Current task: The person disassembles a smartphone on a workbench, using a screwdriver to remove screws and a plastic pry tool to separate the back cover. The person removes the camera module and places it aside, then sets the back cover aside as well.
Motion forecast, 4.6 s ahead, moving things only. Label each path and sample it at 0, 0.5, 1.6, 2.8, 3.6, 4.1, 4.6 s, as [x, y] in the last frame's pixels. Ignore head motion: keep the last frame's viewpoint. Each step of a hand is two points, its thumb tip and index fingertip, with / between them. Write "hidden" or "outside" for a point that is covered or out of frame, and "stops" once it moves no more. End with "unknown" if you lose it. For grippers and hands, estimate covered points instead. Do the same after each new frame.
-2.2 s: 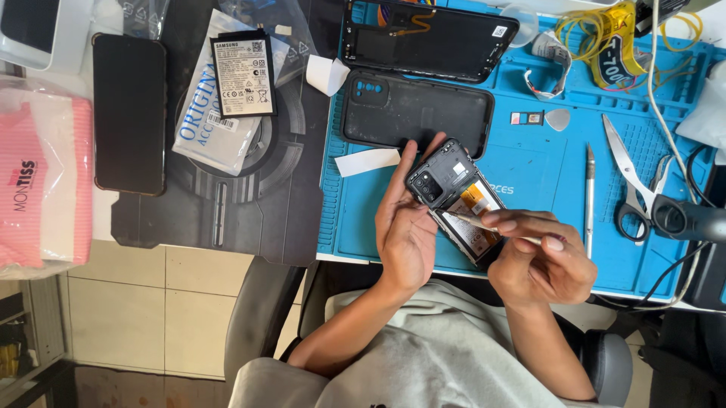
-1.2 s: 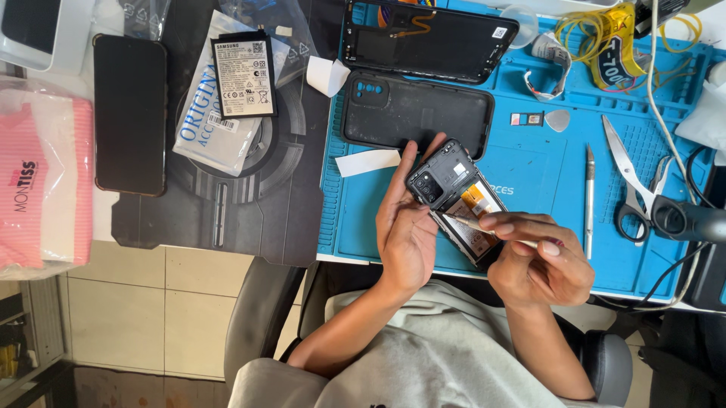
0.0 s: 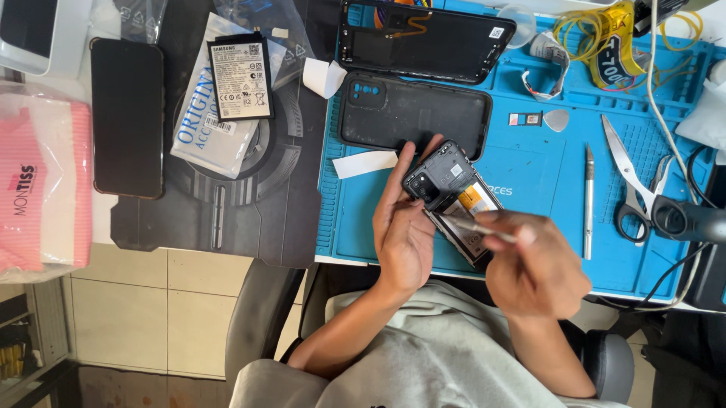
opened smartphone with exposed battery: [456, 204] [453, 201] [460, 208] [477, 225] stops
silver screwdriver with red cap: [481, 229] [470, 239] [540, 202] [551, 211] [673, 223] [673, 225] [596, 197]
small clear round plastic container: [518, 26] [518, 26] [518, 26] [518, 26] [541, 6] outside [421, 184]
left hand: [418, 204]/[413, 141] [413, 200]/[413, 141] [409, 193]/[420, 154] [430, 255]/[434, 174] [489, 38]/[497, 18] [547, 18]/outside [408, 210]/[437, 162]
right hand: [512, 220]/[528, 216] [466, 257]/[468, 249] [458, 259]/[520, 192] [489, 274]/[515, 199] [659, 211]/outside [664, 209]/outside [589, 184]/[580, 162]

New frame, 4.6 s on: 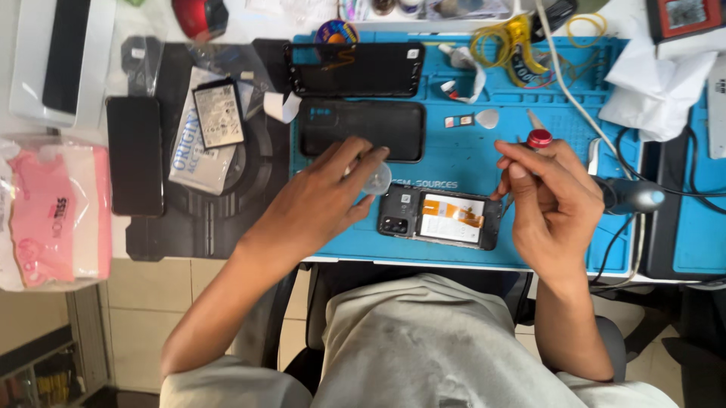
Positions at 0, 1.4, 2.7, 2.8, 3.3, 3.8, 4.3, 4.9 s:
silver screwdriver with red cap: [521, 172] [446, 179] [404, 183] [405, 184] [460, 183] [459, 184] [458, 185] [451, 186]
small clear round plastic container: [375, 178] [359, 177] [357, 173] [357, 173] [356, 183] stops
left hand: [369, 202]/[386, 158] [363, 182]/[356, 167] [366, 180]/[353, 164] [366, 180]/[353, 163] [356, 191]/[368, 174] [385, 195]/[378, 179] stops
right hand: [514, 162]/[502, 145] [440, 174]/[472, 157] [395, 183]/[414, 175] [396, 184]/[415, 176] [472, 176]/[512, 175] [471, 180]/[509, 175] [469, 178]/[508, 179] [457, 183]/[494, 163]

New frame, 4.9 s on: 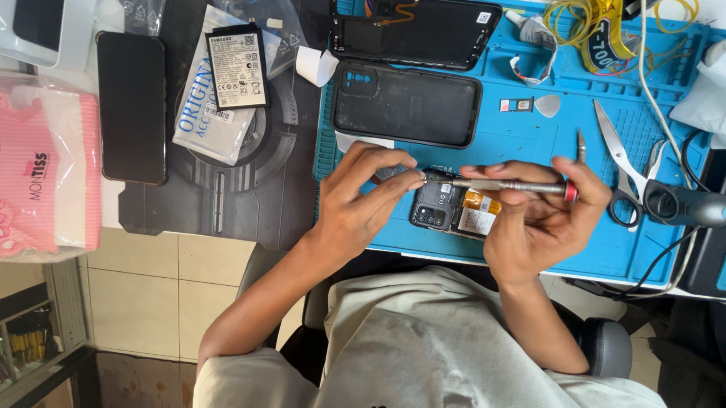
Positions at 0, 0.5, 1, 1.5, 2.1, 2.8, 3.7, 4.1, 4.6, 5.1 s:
silver screwdriver with red cap: [503, 185] [508, 186] [531, 183] [476, 217] [461, 229] [469, 222] [472, 238] [463, 247] [458, 242] [451, 238]
left hand: [417, 182]/[421, 172] [417, 182]/[423, 178] [417, 179]/[421, 174] [419, 178]/[421, 171] [417, 179]/[419, 172] [416, 179]/[419, 171] [417, 214]/[417, 207] [413, 225]/[416, 220] [409, 229]/[417, 221] [415, 227]/[421, 219]
right hand: [511, 183]/[560, 164] [506, 181]/[567, 165] [530, 179]/[599, 165] [466, 222]/[506, 194] [452, 229]/[478, 207] [439, 247]/[450, 232] [439, 247]/[448, 232] [451, 239]/[457, 227] [448, 241]/[452, 229] [459, 239]/[458, 234]

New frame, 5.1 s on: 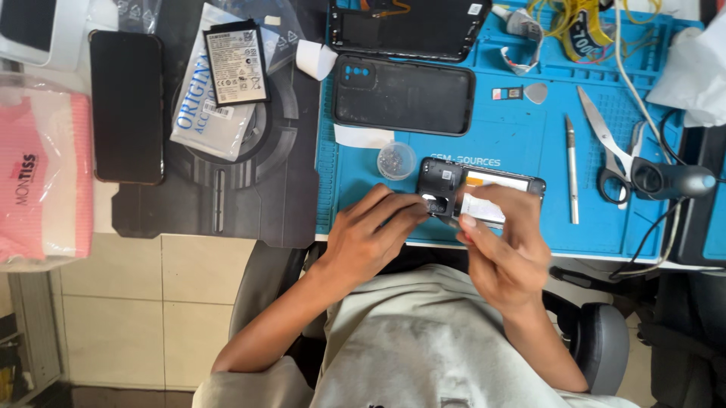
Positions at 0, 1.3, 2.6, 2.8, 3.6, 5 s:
silver screwdriver with red cap: [454, 223] [518, 262] [604, 250] [601, 250] [656, 266] [683, 295]
small clear round plastic container: [396, 161] [396, 161] [393, 145] [393, 149] [399, 160] outside
left hand: [417, 218]/[423, 208] [441, 234]/[448, 222] [393, 172]/[394, 167] [394, 173]/[397, 164] [396, 188]/[407, 176] outside
right hand: [460, 225]/[461, 217] [582, 272]/[529, 263] [625, 259]/[692, 260] [622, 261]/[686, 259] [683, 274]/outside [719, 309]/outside

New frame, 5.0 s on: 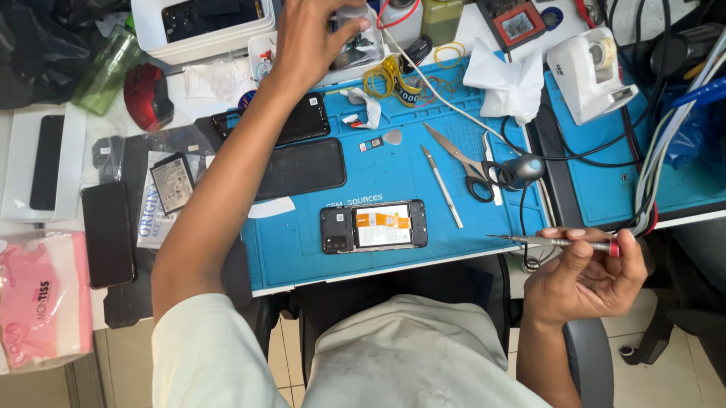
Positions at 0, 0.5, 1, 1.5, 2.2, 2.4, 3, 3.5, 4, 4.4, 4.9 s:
silver screwdriver with red cap: [558, 243] [558, 237] [544, 234] [505, 220] [344, 103] [321, 94] [410, 180] [398, 152] [366, 169] [364, 167] [361, 173]
small clear round plastic container: [355, 24] [355, 25] [365, 40] [358, 41] [346, 43] [346, 43] hidden hidden hidden hidden hidden
black phone back cover with orange flex cable: [284, 122] [284, 122] [284, 122] [284, 122] [273, 117] [271, 121] [341, 185] [294, 160] [300, 155] [306, 157] [307, 158]
left hand: [362, 24]/[355, 5] [366, 37]/[360, 19] [369, 45]/[362, 25] [349, 45]/[353, 33] [224, 143]/[202, 113] [221, 127]/[211, 106] [274, 197]/[264, 188] [236, 167]/[230, 160] [242, 157]/[238, 149] [253, 159]/[246, 147] [252, 157]/[243, 140]
right hand: [584, 244]/[619, 234] [581, 236]/[612, 227] [565, 231]/[597, 225] [516, 205]/[539, 181] [333, 121]/[328, 92] [318, 102]/[310, 86] [391, 206]/[389, 169] [396, 160]/[394, 153] [367, 156]/[372, 156] [366, 157]/[372, 156] [363, 164]/[368, 164]

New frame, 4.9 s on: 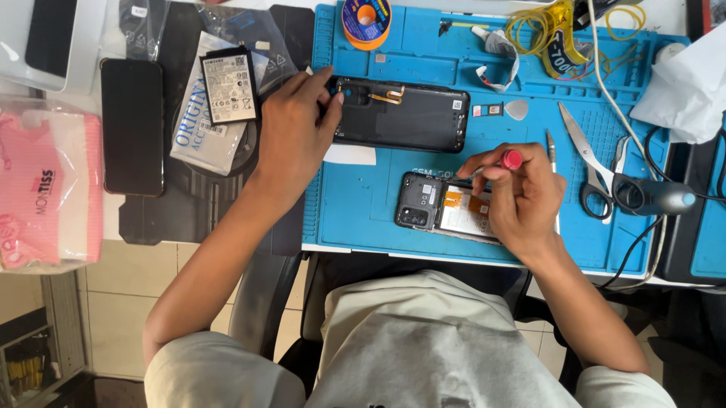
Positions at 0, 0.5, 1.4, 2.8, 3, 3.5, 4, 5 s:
silver screwdriver with red cap: [482, 170] [476, 175] [466, 165] [470, 157] [470, 157] [450, 164] [448, 167] [459, 159]
black phone back cover with orange flex cable: [400, 114] [397, 90] [403, 83] stops
left hand: [339, 96]/[334, 71] [331, 78]/[329, 56] [426, 174]/[427, 155] [405, 141]/[401, 136] [401, 137]/[399, 131] [397, 134]/[402, 121] [421, 188]/[427, 173] [425, 188]/[427, 175]
right hand: [491, 162]/[493, 161] [479, 167]/[489, 134] [466, 156]/[466, 135] [469, 161]/[483, 129] [463, 161]/[475, 130] [449, 179]/[449, 155] [451, 163]/[453, 139] [450, 165]/[464, 130]

